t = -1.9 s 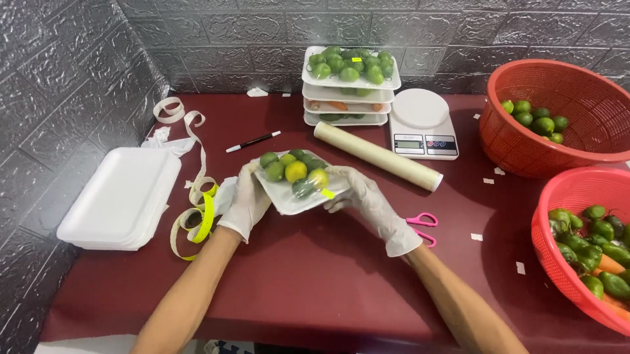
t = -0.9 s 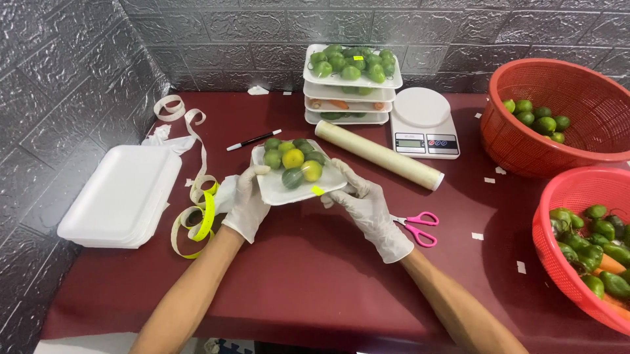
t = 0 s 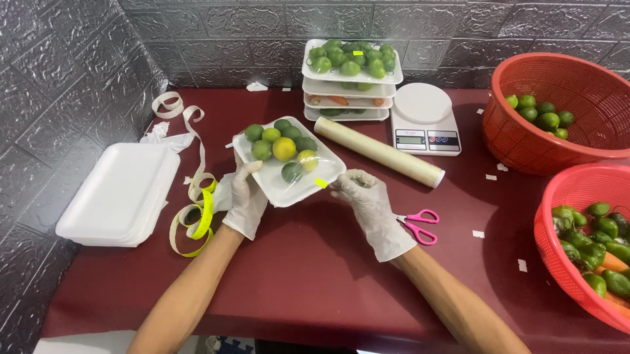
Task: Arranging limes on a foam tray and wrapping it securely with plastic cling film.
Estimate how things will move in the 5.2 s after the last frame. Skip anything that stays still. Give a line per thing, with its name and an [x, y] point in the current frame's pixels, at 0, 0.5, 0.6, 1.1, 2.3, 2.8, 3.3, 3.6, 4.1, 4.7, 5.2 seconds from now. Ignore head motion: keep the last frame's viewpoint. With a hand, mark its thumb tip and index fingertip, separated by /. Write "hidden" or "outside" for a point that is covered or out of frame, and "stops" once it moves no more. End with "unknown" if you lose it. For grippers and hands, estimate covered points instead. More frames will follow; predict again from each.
white foam tray of limes wrapped in cling film: [288, 160] [285, 158] [290, 159] [295, 166] [291, 161] [295, 164] [293, 164] [295, 168] [298, 172] stops
left hand: [265, 162]/[241, 132] [261, 161]/[238, 133] [264, 161]/[251, 135] [270, 166]/[267, 141] [267, 163]/[253, 136] [271, 163]/[248, 135] [270, 166]/[251, 136] [273, 170]/[249, 134] [278, 173]/[263, 140] [279, 170]/[270, 144] [279, 168]/[266, 142]
right hand: [332, 178]/[336, 177] [335, 176]/[339, 178] [335, 176]/[342, 179] [333, 185]/[349, 185] [326, 187]/[328, 188] [323, 190]/[328, 199] [322, 194]/[324, 199] [316, 196]/[333, 185] [325, 200]/[331, 194] [322, 205]/[328, 196] [324, 197]/[335, 179]

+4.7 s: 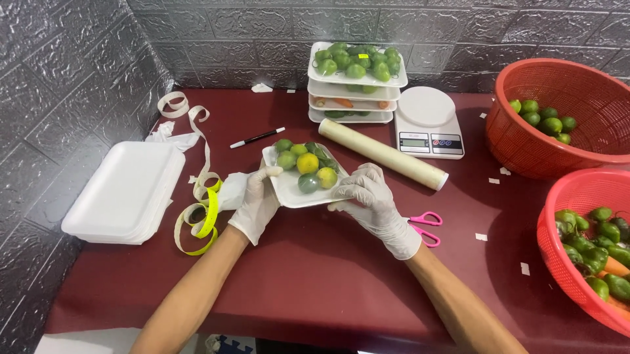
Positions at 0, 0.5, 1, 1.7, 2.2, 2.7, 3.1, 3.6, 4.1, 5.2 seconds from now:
white foam tray of limes wrapped in cling film: [306, 174] [307, 170] [308, 172] [302, 155] [315, 172] [307, 166] [305, 161] [319, 164] [329, 165] [342, 172]
left hand: [285, 171]/[275, 145] [284, 168]/[271, 143] [290, 167]/[273, 144] [293, 165]/[244, 133] [265, 146]/[293, 153] [253, 160]/[265, 166] [249, 159]/[262, 164] [266, 158]/[283, 159] [281, 163]/[295, 161] [318, 194]/[319, 169]
right hand: [327, 205]/[334, 197] [329, 198]/[341, 180] [324, 206]/[328, 200] [353, 166]/[333, 179] [365, 155]/[349, 166] [355, 165]/[361, 176] [350, 170]/[353, 178] [362, 158]/[353, 169] [365, 156]/[348, 175] [352, 170]/[331, 164]

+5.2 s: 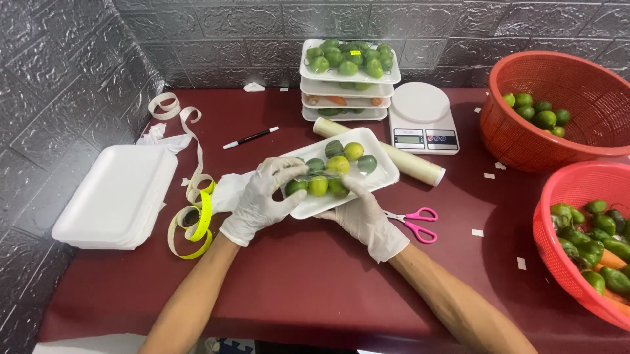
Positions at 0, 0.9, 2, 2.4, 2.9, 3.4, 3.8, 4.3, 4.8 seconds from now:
white foam tray of limes wrapped in cling film: [333, 172] [331, 175] [321, 182] [319, 186] [319, 186] [315, 185] [305, 196] [298, 195] [294, 196]
left hand: [309, 195]/[309, 169] [302, 193]/[301, 194] [288, 236]/[295, 224] [289, 233]/[295, 228] [290, 229]/[286, 221] [289, 228]/[286, 228] [290, 242]/[291, 239] [277, 239]/[277, 234] [269, 238]/[271, 233]
right hand: [342, 170]/[322, 165] [322, 196]/[321, 168] [320, 210]/[321, 182] [315, 214]/[315, 188] [311, 215]/[312, 187] [309, 220]/[308, 187] [320, 215]/[294, 202] [333, 203]/[327, 182] [331, 210]/[332, 206]

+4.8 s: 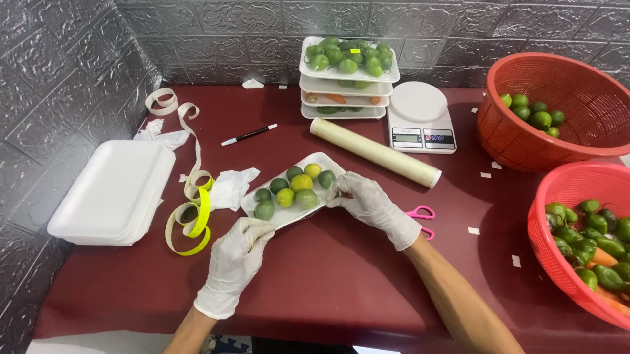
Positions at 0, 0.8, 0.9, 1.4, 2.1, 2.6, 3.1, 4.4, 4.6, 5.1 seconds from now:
left hand: [269, 233]/[271, 227] [259, 225]/[260, 225] [260, 225]/[259, 224] [252, 224]/[254, 214] [266, 230]/[286, 218] [266, 222]/[283, 209] [273, 217]/[279, 217] [290, 217]/[289, 211] [296, 213]/[299, 200] [298, 220]/[291, 198]
right hand: [330, 205]/[332, 201] [319, 214]/[324, 203] [318, 214]/[320, 187] [312, 207]/[317, 203] [311, 207]/[310, 200] [315, 204]/[316, 200] [310, 212]/[318, 200] [308, 209]/[316, 188] [306, 209]/[315, 188] [308, 206]/[321, 189]

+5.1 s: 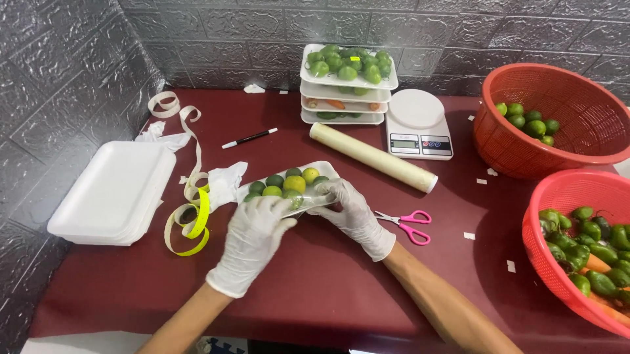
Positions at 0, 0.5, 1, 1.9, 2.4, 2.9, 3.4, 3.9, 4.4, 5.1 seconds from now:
left hand: [296, 223]/[289, 201] [280, 219]/[271, 213] [289, 225]/[288, 225] [288, 221]/[275, 224] [289, 209]/[277, 216] [290, 208]/[280, 198] [293, 207]/[291, 208] [293, 202]/[287, 207] [293, 206]/[289, 208] [292, 209]/[286, 208]
right hand: [307, 210]/[319, 193] [306, 209]/[312, 198] [306, 208]/[303, 195] [307, 213]/[316, 201] [299, 213]/[309, 199] [291, 209]/[299, 197] [301, 211]/[299, 199] [297, 210]/[301, 184] [310, 203]/[317, 195] [306, 204]/[317, 184]

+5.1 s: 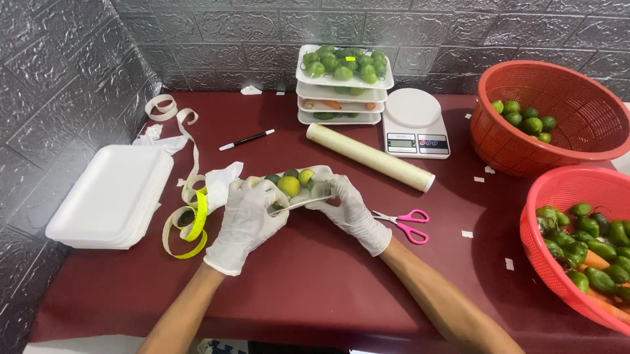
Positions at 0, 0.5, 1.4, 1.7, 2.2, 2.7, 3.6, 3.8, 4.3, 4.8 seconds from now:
left hand: [288, 210]/[283, 209] [311, 208]/[304, 195] [308, 196]/[307, 193] [315, 200]/[305, 203] [307, 204]/[312, 206] [306, 202]/[307, 204] [308, 210]/[305, 196] [301, 209]/[311, 201] [293, 211]/[304, 199] [289, 213]/[293, 205]
right hand: [302, 205]/[313, 185] [298, 206]/[310, 191] [300, 202]/[320, 175] [306, 200]/[324, 190] [305, 200]/[311, 194] [306, 198]/[309, 201] [308, 204]/[309, 195] [315, 205]/[316, 196] [311, 209]/[313, 200] [310, 210]/[315, 203]

